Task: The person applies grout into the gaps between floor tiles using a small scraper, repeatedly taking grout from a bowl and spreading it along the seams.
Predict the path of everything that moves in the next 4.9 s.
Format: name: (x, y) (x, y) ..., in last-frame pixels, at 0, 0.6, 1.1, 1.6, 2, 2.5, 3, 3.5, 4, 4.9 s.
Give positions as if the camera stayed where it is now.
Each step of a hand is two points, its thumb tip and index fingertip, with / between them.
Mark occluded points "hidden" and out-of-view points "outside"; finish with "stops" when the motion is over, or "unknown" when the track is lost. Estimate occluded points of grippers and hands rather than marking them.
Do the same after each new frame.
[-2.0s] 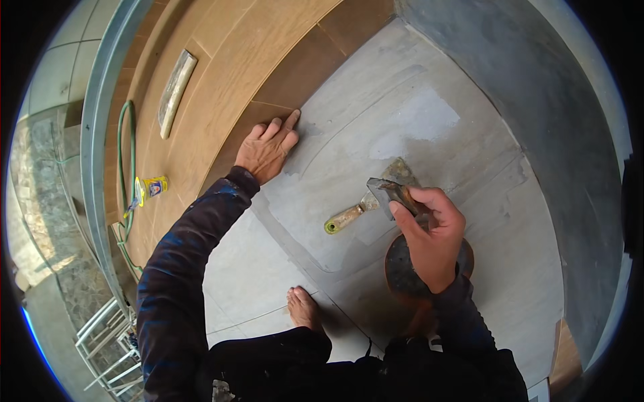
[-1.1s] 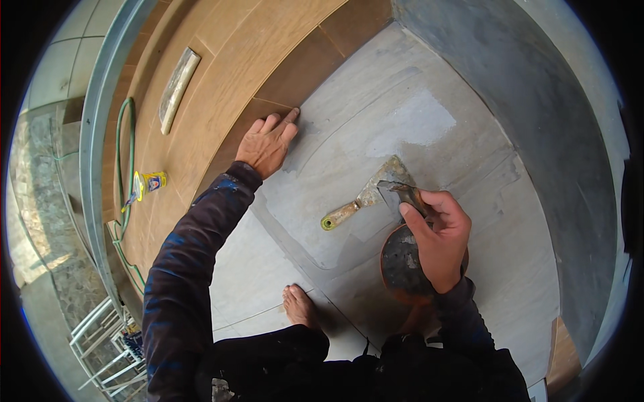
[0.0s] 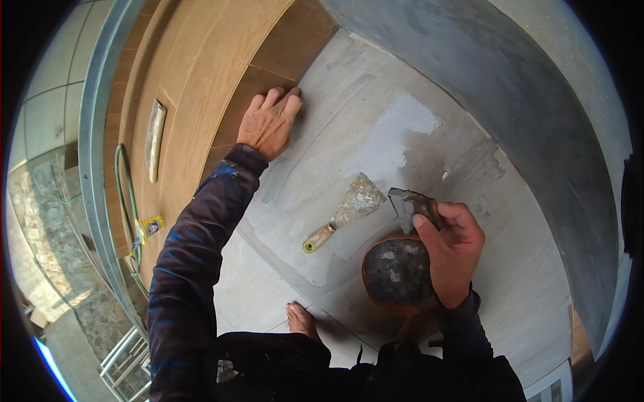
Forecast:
small grout scraper with brown grip: (412, 208) (415, 220) (431, 239) (415, 281) (395, 318) (306, 118) (256, 211) (328, 116) (271, 219) (253, 241)
left hand: (283, 117)/(296, 100) (286, 111)/(296, 97) (254, 247)/(260, 235) (305, 295)/(306, 291) (302, 286)/(304, 283) (282, 274)/(284, 268) (241, 255)/(239, 250) (242, 257)/(240, 254) (245, 251)/(242, 247) (239, 257)/(235, 255)
right hand: (416, 221)/(426, 205) (421, 232)/(430, 218) (441, 244)/(445, 233) (415, 286)/(425, 270) (397, 326)/(405, 315) (314, 121)/(309, 108) (265, 216)/(257, 205) (335, 123)/(331, 109) (272, 223)/(272, 214) (261, 250)/(254, 243)

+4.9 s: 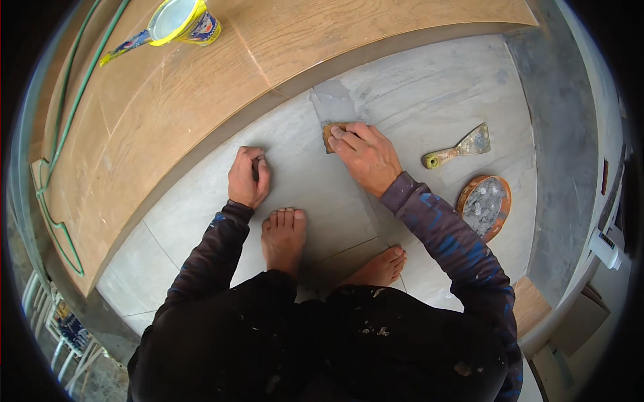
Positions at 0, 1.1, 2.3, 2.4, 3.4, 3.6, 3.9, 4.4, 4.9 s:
small grout scraper with brown grip: (333, 137) (367, 121) (478, 200) (476, 199) (447, 126) (433, 76) (425, 59) (382, 69) (419, 56)
left hand: (260, 160)/(260, 154) (248, 159)/(247, 152) (453, 199)/(453, 184) (452, 200)/(453, 185) (278, 164)/(284, 156) (258, 157)/(262, 150) (257, 163)/(260, 155) stops
right hand: (341, 151)/(335, 139) (366, 133)/(372, 123) (474, 207)/(483, 199) (473, 207)/(481, 198) (447, 129)/(447, 120) (424, 85)/(431, 78) (421, 76)/(430, 55) (384, 85)/(388, 68) (423, 67)/(422, 55)

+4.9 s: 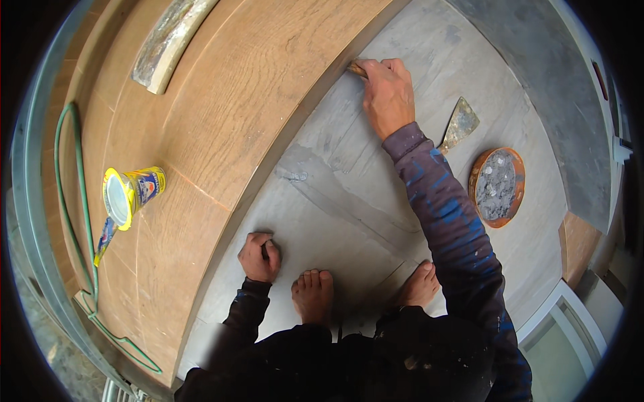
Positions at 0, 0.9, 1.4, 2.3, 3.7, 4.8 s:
small grout scraper with brown grip: (357, 70) (330, 101) (367, 86) (316, 118) (332, 92) (362, 57)
right hand: (367, 79)/(359, 67) (338, 120)/(333, 98) (369, 96)/(370, 83) (328, 125)/(322, 119) (344, 100)/(339, 95) (368, 66)/(363, 62)

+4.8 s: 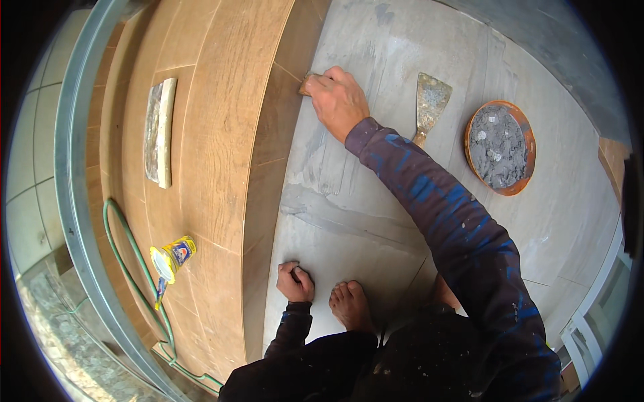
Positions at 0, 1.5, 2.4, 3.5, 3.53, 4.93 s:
small grout scraper with brown grip: (306, 86) (308, 111) (289, 162) (300, 203) (301, 206) (294, 160)
right hand: (315, 92)/(310, 90) (319, 121)/(313, 114) (298, 182)/(293, 174) (316, 208)/(305, 199) (316, 209)/(307, 200) (309, 166)/(301, 160)

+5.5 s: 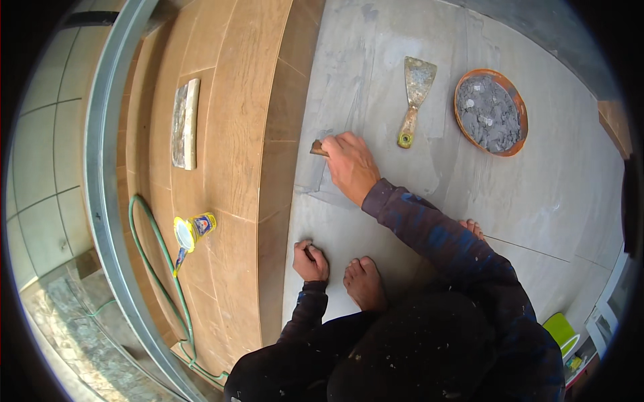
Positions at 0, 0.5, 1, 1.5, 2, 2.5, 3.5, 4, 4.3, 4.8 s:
small grout scraper with brown grip: (320, 148) (309, 144) (299, 127) (291, 178) (324, 108) (290, 166) (364, 168) (403, 152) (404, 149) (407, 149)
left hand: (310, 247)/(308, 242) (306, 249)/(305, 243) (309, 252)/(307, 247) (308, 249)/(306, 245) (306, 251)/(304, 245) (306, 250)/(302, 244) (346, 179)/(349, 171) (310, 90)/(314, 75) (309, 61)/(311, 53) (300, 92)/(301, 80)
right hand: (326, 161)/(324, 156) (318, 153)/(317, 146) (310, 130)/(308, 127) (301, 183)/(297, 177) (324, 115)/(328, 105) (301, 170)/(299, 165) (377, 165)/(368, 159) (415, 154)/(407, 143) stops

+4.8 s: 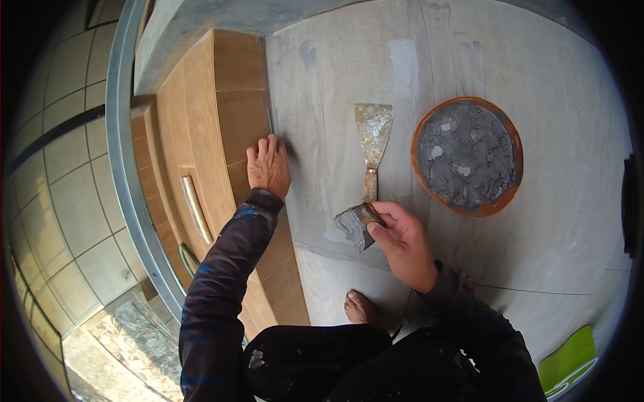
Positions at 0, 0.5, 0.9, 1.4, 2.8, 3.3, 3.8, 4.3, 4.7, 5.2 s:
small grout scraper with brown grip: (359, 224) (357, 229) (358, 227) (351, 235) (269, 94) (281, 180) (280, 82) (279, 128) (284, 191) (299, 243)
left hand: (275, 156)/(274, 143) (264, 117)/(265, 110) (276, 147)/(271, 132) (283, 190)/(278, 170) (311, 284)/(303, 273) (320, 294)/(313, 281) (319, 294)/(313, 280) (316, 297)/(312, 283) (318, 297)/(312, 284) (317, 307)/(311, 294)
right hand: (370, 227)/(364, 209) (368, 233)/(364, 215) (369, 231)/(363, 214) (361, 238)/(356, 221) (282, 97)/(275, 91) (290, 185)/(285, 180) (283, 89)/(275, 80) (286, 129)/(275, 122) (298, 195)/(282, 189) (310, 243)/(297, 237)

